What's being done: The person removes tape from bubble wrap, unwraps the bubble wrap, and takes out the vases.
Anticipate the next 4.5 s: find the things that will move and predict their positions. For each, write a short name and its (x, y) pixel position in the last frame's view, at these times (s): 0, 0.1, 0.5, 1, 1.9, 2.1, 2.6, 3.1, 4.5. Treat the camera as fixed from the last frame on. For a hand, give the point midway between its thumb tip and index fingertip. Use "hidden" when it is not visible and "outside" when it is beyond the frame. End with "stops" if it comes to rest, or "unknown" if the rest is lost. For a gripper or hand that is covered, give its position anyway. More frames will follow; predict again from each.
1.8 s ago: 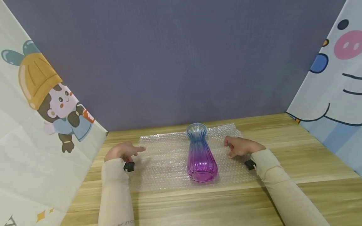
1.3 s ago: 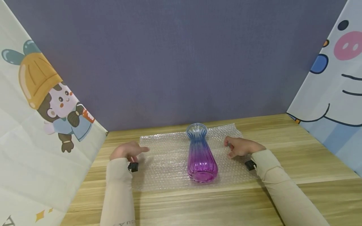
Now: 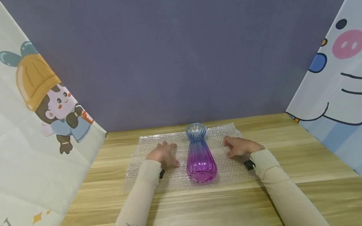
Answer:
right hand: (227, 153) (228, 153) (228, 153) (228, 153) (207, 141) (202, 143) (198, 143) stops

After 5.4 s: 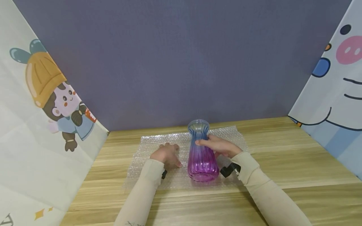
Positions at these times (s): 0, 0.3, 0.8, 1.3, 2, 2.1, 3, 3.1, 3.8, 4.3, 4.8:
blue and purple ribbed glass vase: (202, 154) (203, 153) (204, 150) (206, 147) (208, 144) (208, 144) (209, 142) (210, 142) (210, 140) (212, 139) (213, 137)
right hand: (201, 140) (201, 139) (203, 138) (205, 134) (208, 131) (208, 132) (209, 133) (209, 133) (209, 133) (211, 132) (213, 130)

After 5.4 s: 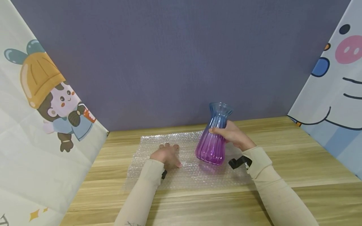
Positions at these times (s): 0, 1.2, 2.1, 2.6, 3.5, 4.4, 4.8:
blue and purple ribbed glass vase: (214, 136) (221, 134) (224, 135) (228, 132) (232, 130) (234, 129) (236, 128)
right hand: (215, 129) (222, 126) (226, 127) (230, 124) (234, 121) (236, 119) (237, 119)

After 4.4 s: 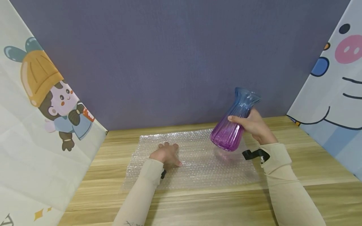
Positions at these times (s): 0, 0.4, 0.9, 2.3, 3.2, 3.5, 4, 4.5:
blue and purple ribbed glass vase: (235, 121) (237, 120) (238, 119) (243, 117) (246, 117) (247, 116) (248, 116) (250, 116)
right hand: (237, 112) (238, 112) (240, 110) (246, 108) (248, 109) (248, 109) (251, 109) (253, 110)

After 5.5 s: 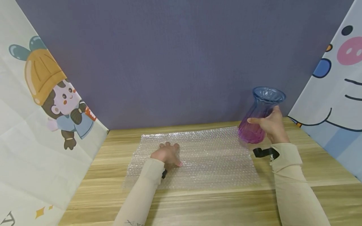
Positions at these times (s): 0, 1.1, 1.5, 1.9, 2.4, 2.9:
blue and purple ribbed glass vase: (259, 116) (265, 118) (265, 118) stops
right hand: (260, 110) (267, 112) (268, 112) (269, 114) stops

